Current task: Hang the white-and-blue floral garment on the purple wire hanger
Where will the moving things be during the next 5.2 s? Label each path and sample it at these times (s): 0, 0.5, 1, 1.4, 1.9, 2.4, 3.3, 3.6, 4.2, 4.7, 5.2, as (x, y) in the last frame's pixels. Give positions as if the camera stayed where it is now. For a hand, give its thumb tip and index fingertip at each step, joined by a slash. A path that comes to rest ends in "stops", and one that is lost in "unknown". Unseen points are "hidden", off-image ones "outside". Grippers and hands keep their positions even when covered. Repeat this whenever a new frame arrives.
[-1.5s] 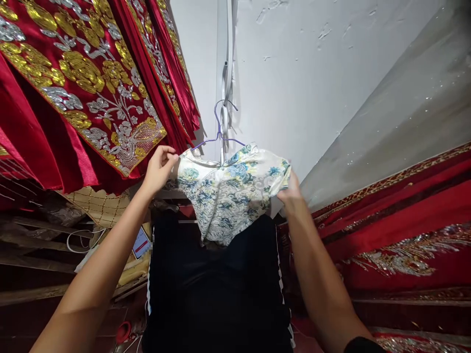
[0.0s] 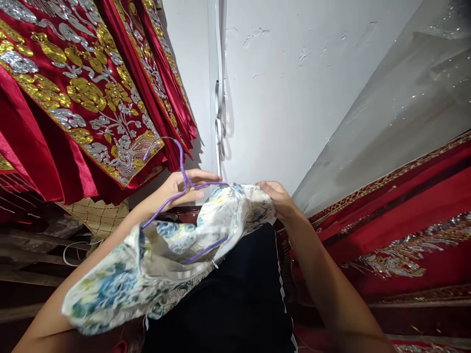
white-and-blue floral garment: (173, 263) (217, 201) (209, 203) (207, 202) (223, 192) (210, 190) (211, 196) (217, 195) (235, 188) (233, 212) (218, 233)
purple wire hanger: (188, 204) (215, 152) (220, 159) stops
left hand: (205, 195)/(215, 180) (186, 197)/(188, 194) (196, 214)/(196, 209) (192, 219)/(182, 213) (220, 219)/(218, 212) (228, 214)/(225, 218) (179, 162)/(180, 161) (173, 195)/(175, 196) (227, 204)/(226, 211) (232, 216)/(233, 220) (220, 205)/(229, 201)
right hand: (259, 179)/(257, 194) (275, 157)/(266, 168) (235, 200)/(231, 208) (221, 205)/(222, 213) (219, 213)/(216, 219) (233, 153)/(230, 160) (223, 194)/(223, 202) (223, 205)/(222, 215) (233, 197)/(236, 191) (240, 196)/(234, 199) (221, 216)/(216, 211)

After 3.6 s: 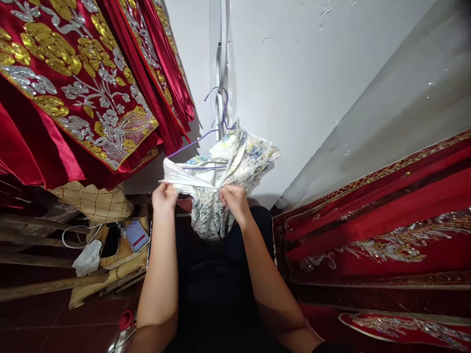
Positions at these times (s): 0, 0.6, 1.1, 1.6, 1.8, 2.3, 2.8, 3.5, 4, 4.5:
white-and-blue floral garment: (217, 181) (236, 173) (234, 198) (218, 220) (230, 211) (212, 198) (221, 201) (236, 186) (235, 179) (215, 243)
purple wire hanger: (215, 140) (215, 140) (215, 140) (215, 140) (215, 140) (215, 140) (239, 148) (223, 137) (232, 125) (196, 175)
left hand: (171, 181)/(173, 182) (228, 191)/(227, 198) (233, 203)/(234, 206) (220, 191)/(230, 188) (217, 214)/(212, 221) (173, 190)/(174, 191) (191, 159)/(201, 149) (184, 141)/(179, 142) (181, 134)/(179, 136) (210, 180)/(214, 180)
right hand: (223, 191)/(222, 201) (234, 184)/(237, 177) (241, 182)/(234, 185) (222, 203)/(216, 198) (233, 195)/(237, 191) (232, 163)/(232, 170) (238, 176)/(236, 179) unknown

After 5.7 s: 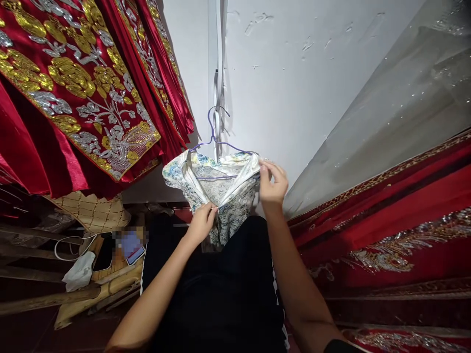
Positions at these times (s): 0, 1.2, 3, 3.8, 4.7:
white-and-blue floral garment: (219, 193) (224, 187) (220, 201) (221, 228) (210, 203)
left hand: (218, 210)/(217, 216) (211, 161)/(211, 161) (171, 171)/(175, 172) unknown
right hand: (265, 169)/(259, 162) (218, 216)/(224, 221) (268, 198)/(266, 200) (212, 214)/(213, 213) (239, 180)/(238, 184)

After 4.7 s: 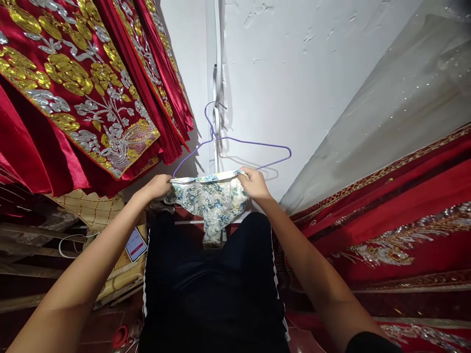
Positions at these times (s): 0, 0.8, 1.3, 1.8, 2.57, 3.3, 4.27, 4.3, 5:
white-and-blue floral garment: (211, 199) (221, 195) (225, 190) (227, 181) (191, 246) (223, 194) (222, 193) (222, 193) (217, 186)
purple wire hanger: (223, 153) (221, 150) (214, 147) (210, 136) (205, 192) (246, 143) (222, 151) stops
left hand: (169, 184)/(172, 185) (174, 165)/(179, 165) (178, 149)/(179, 156) (177, 144)/(175, 148) (200, 190)/(179, 189) unknown
right hand: (240, 176)/(239, 180) (257, 167)/(265, 152) unknown

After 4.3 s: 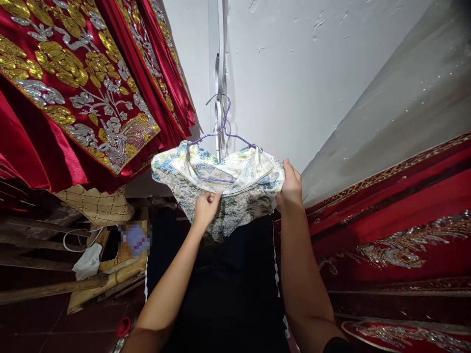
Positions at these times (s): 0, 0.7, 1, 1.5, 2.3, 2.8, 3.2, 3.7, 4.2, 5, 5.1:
white-and-blue floral garment: (223, 191) (217, 183) (217, 184) (218, 184) (223, 188) (231, 186) (244, 189) (218, 213) (219, 202) (214, 197) (204, 202)
left hand: (217, 195)/(216, 204) (211, 208)/(211, 216) (219, 211)/(218, 216) (216, 208)/(214, 216) (221, 158)/(221, 163) (224, 190)/(221, 193) (207, 152)/(201, 143) (189, 197)/(193, 198) (238, 220)/(237, 228) (176, 205)/(176, 209) (161, 196)/(165, 198)
right hand: (286, 159)/(277, 165) (216, 213)/(217, 210) (218, 213)/(219, 212) (217, 213)/(217, 212) (229, 161)/(225, 154) (274, 132)/(269, 139) (330, 195)/(340, 201) (253, 194)/(253, 190) (221, 190)/(220, 196) (234, 158)/(229, 155) (232, 168)/(228, 172)

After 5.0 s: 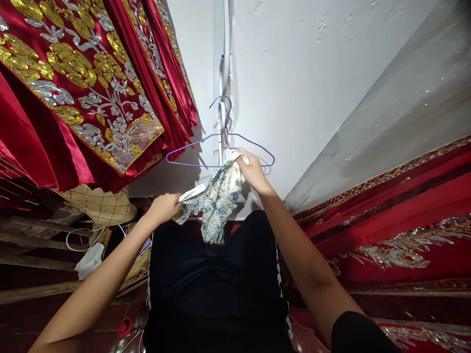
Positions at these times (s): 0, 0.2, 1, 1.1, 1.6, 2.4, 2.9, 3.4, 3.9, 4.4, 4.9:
white-and-blue floral garment: (217, 196) (207, 202) (219, 204) (222, 205) (234, 192) (239, 184) (214, 240) (216, 200) (223, 180) (228, 187) (216, 181)
purple wire hanger: (223, 147) (223, 147) (238, 152) (240, 152) (230, 147) (236, 132) (203, 177) (191, 159) (207, 130) (220, 147) (220, 147)
left hand: (179, 204)/(179, 208) (164, 195)/(168, 197) (186, 156)/(193, 150) (186, 155)/(194, 156) (177, 151)/(179, 152) (202, 125)/(201, 132) (209, 184)/(211, 184) (174, 147)/(174, 139) (220, 200)/(220, 194) (223, 212)/(222, 206) (225, 197)/(213, 195)
right hand: (237, 158)/(233, 154) (235, 168)/(232, 172) (248, 180)/(247, 186) (252, 182)/(245, 180) (281, 168)/(281, 167) (289, 154)/(280, 154) (240, 233)/(226, 223) (255, 156)/(248, 161) (275, 131)/(262, 135) (288, 188)/(293, 185) (219, 213)/(222, 219)

